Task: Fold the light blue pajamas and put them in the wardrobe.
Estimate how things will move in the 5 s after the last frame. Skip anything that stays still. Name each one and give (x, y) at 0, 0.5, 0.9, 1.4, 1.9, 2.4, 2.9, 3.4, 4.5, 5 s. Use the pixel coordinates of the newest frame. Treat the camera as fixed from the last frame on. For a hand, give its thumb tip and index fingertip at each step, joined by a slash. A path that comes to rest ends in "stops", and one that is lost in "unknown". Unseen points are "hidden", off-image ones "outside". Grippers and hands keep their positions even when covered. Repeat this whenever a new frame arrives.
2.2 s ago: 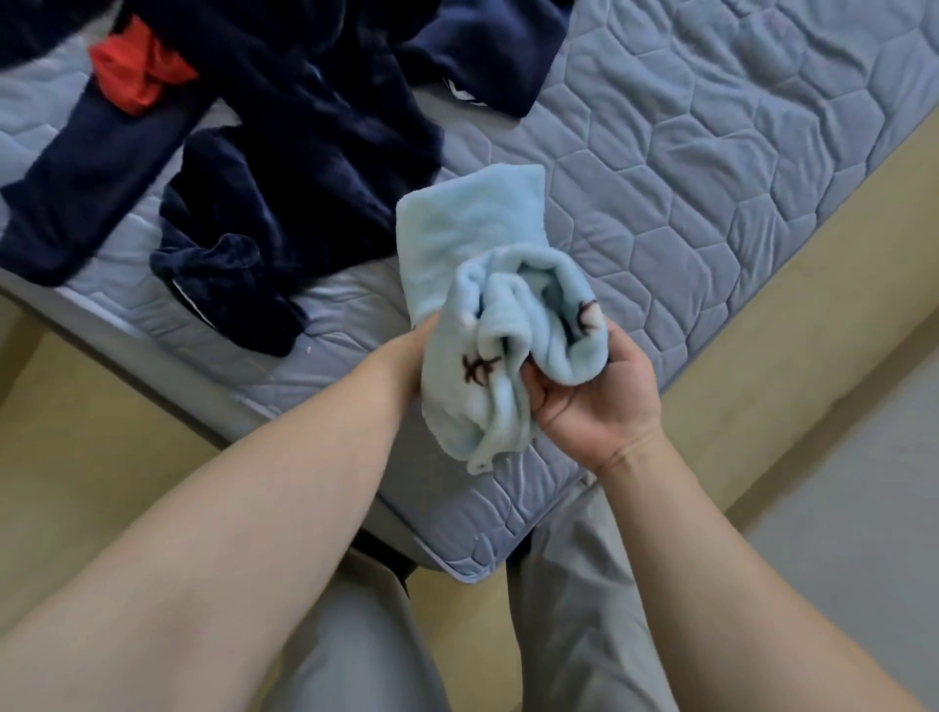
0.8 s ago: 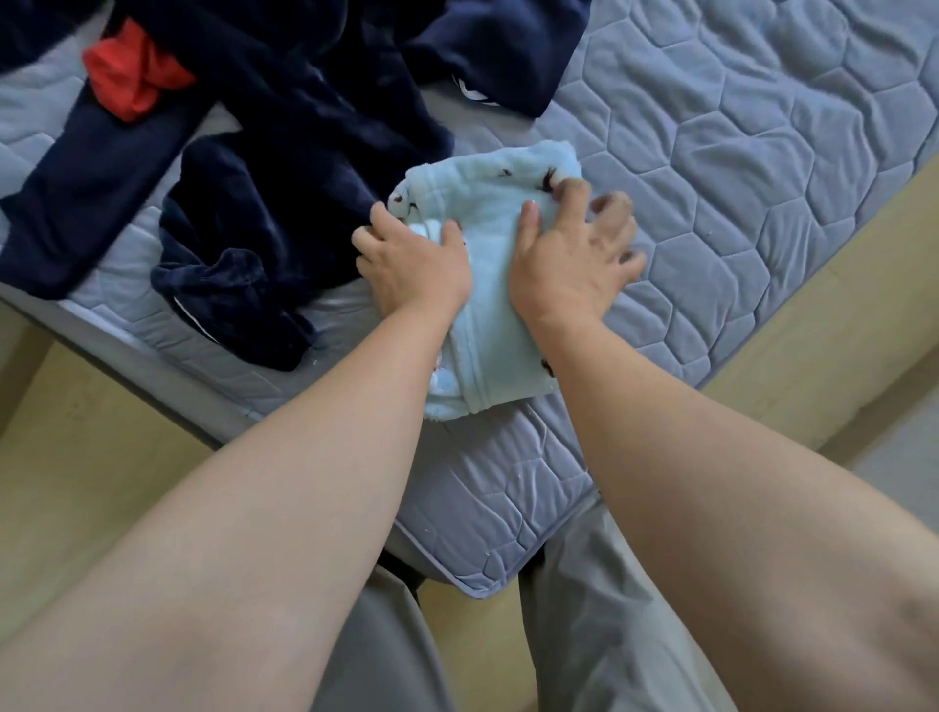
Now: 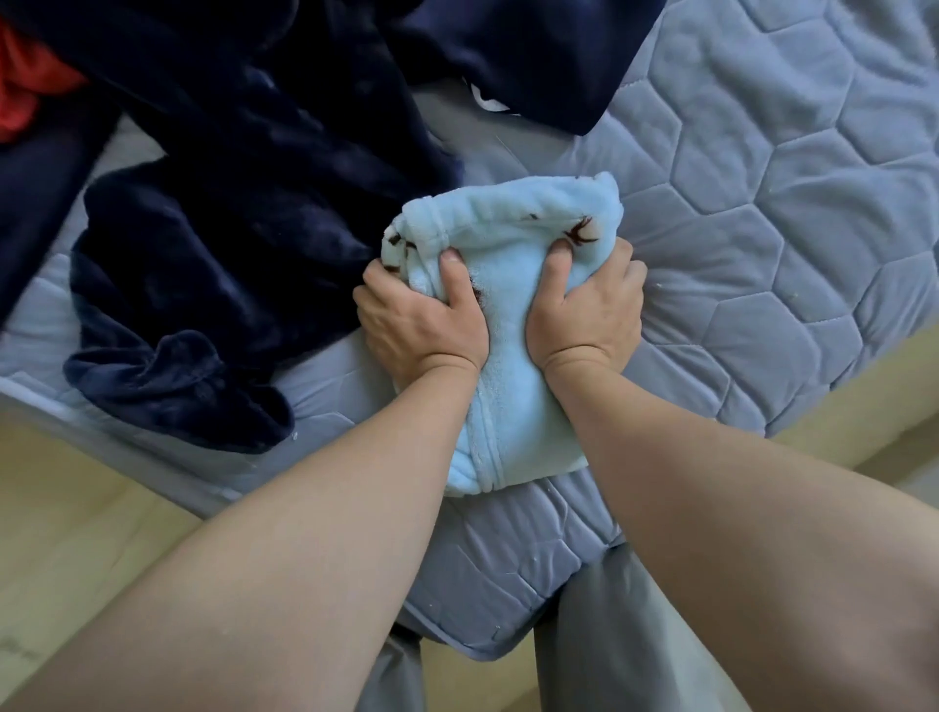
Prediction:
light blue fleece pajamas: (506, 330) (500, 337) outside hidden hidden hidden outside hidden hidden hidden
left hand: (445, 249)/(390, 269) (444, 250)/(390, 271) outside/(277, 671) unknown
right hand: (564, 244)/(596, 251) (555, 243)/(585, 262) outside unknown

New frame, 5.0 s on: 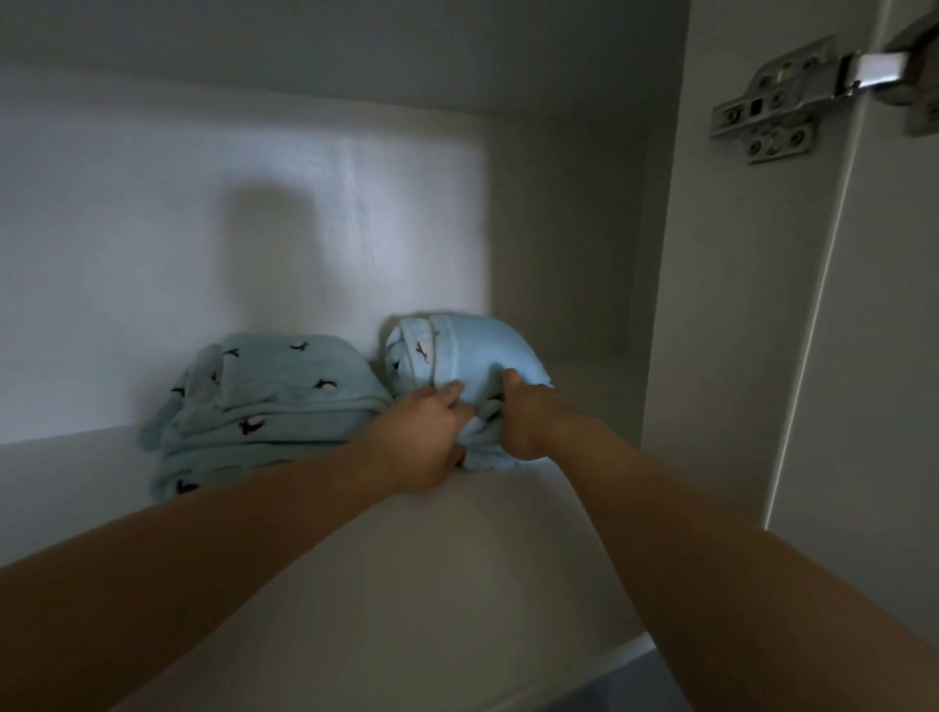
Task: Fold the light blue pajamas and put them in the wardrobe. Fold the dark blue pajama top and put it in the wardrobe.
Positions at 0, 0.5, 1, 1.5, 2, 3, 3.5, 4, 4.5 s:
light blue fleece pajamas: (467, 374) (447, 366) (452, 364) (460, 375) (460, 375) hidden hidden hidden hidden
left hand: (460, 444)/(472, 407) (435, 433)/(446, 388) (419, 430)/(424, 365) (428, 463)/(417, 496) unknown
right hand: (504, 433)/(510, 372) (477, 436)/(472, 379) (483, 424)/(479, 366) (533, 449)/(535, 436) unknown

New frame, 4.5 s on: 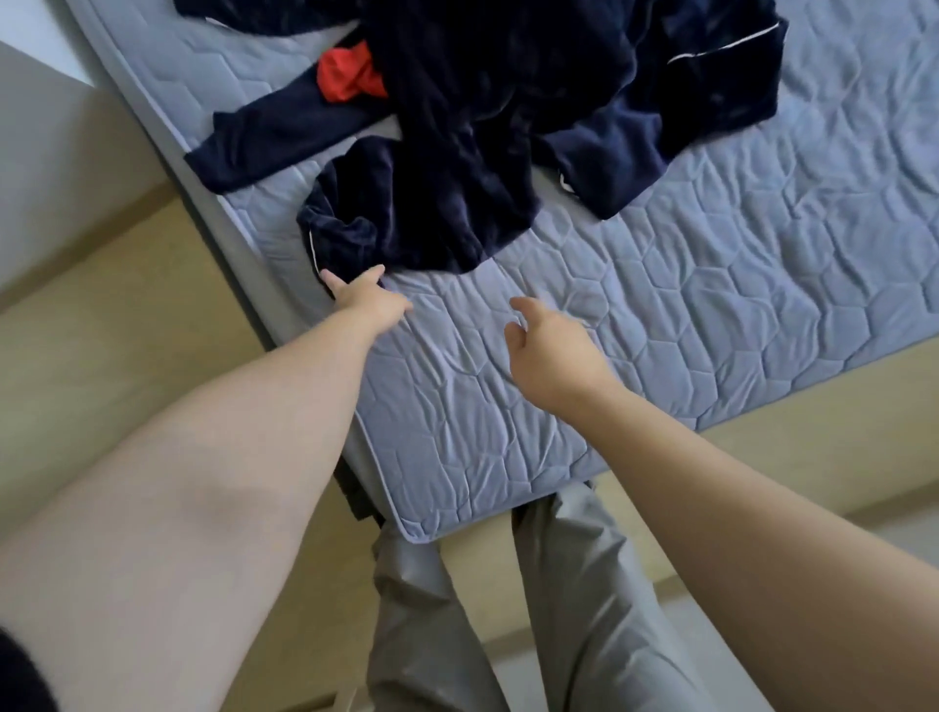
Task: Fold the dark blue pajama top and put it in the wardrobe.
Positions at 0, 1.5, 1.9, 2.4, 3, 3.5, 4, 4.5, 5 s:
dark blue pajama top with white piping: (469, 103) (82, 518) outside outside outside hidden outside hidden hidden
left hand: (409, 305)/(380, 267) outside unknown

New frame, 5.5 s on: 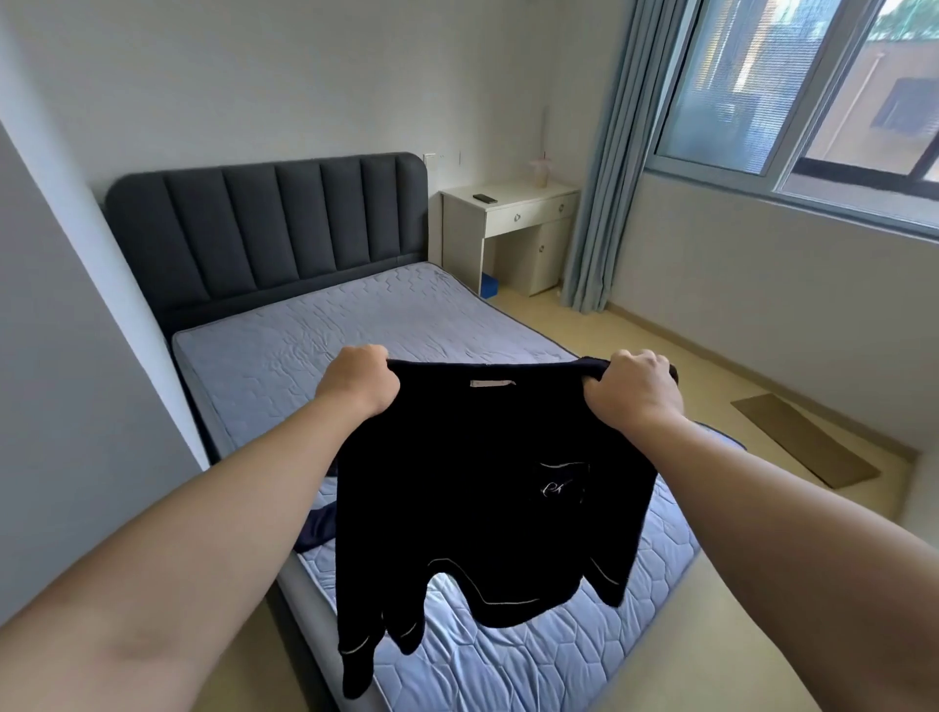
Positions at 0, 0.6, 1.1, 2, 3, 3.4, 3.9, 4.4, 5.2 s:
dark blue pajama top with white piping: (491, 484) (495, 482) (496, 473) (526, 432) (624, 554) (625, 590) (523, 556) (495, 592) (524, 574)
left hand: (369, 377)/(377, 382) (377, 396)/(391, 392) (392, 351)/(394, 352) (409, 359)/(406, 367) (529, 576)/(493, 620) (481, 551)/(458, 580) (415, 533)/(409, 549) (442, 544)/(424, 527) (539, 506)/(533, 514)
right hand: (590, 373)/(615, 374) (634, 411)/(631, 416) (626, 388)/(609, 388) (620, 355)/(621, 345) (714, 464)/(696, 464) (631, 445)/(619, 441) (519, 465)/(513, 460) (489, 521)/(471, 500) (581, 544)/(582, 536)

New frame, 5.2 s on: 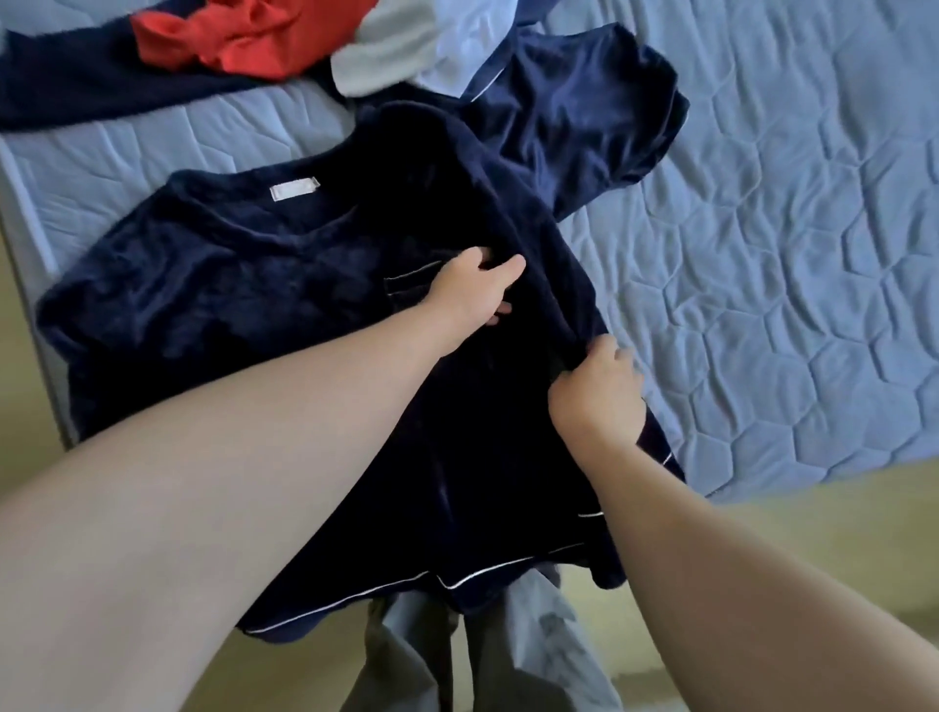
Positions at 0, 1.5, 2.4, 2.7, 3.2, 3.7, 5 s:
dark blue pajama top with white piping: (403, 382) (304, 397) (297, 393) (302, 387) (324, 396) (393, 366) (340, 366)
left hand: (522, 256)/(510, 261) (360, 410)/(359, 442) (281, 532)/(281, 514) (286, 488)/(258, 488) (335, 362)/(328, 347) (423, 118)/(405, 135) (305, 433)/(298, 440)
right hand: (573, 378)/(592, 358) (393, 506)/(417, 509) (405, 410)/(440, 408) (404, 426)/(435, 422) (433, 385)/(432, 369) (509, 260)/(486, 264) (395, 443)/(395, 431)

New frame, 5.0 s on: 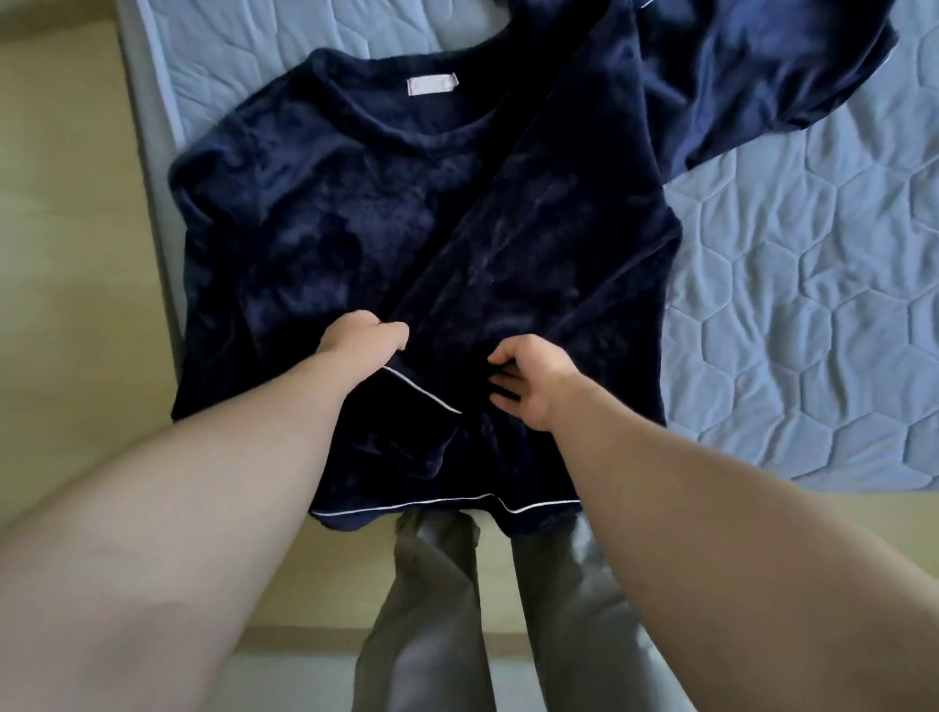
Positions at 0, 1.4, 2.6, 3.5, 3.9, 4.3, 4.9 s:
dark blue pajama top with white piping: (448, 279) (413, 277) (353, 283) (452, 286) (458, 279) (462, 281) (470, 274)
left hand: (404, 339)/(392, 346) (229, 398)/(248, 385) (141, 293)/(170, 272) (371, 308)/(370, 291) (287, 252)/(315, 248) (254, 292)/(283, 278) (277, 257)/(244, 229)
right hand: (490, 364)/(488, 354) (310, 387)/(320, 377) (285, 264)/(263, 300) (445, 260)/(448, 215) (529, 342)/(518, 348) (481, 321)/(493, 280) (555, 367)/(549, 334)

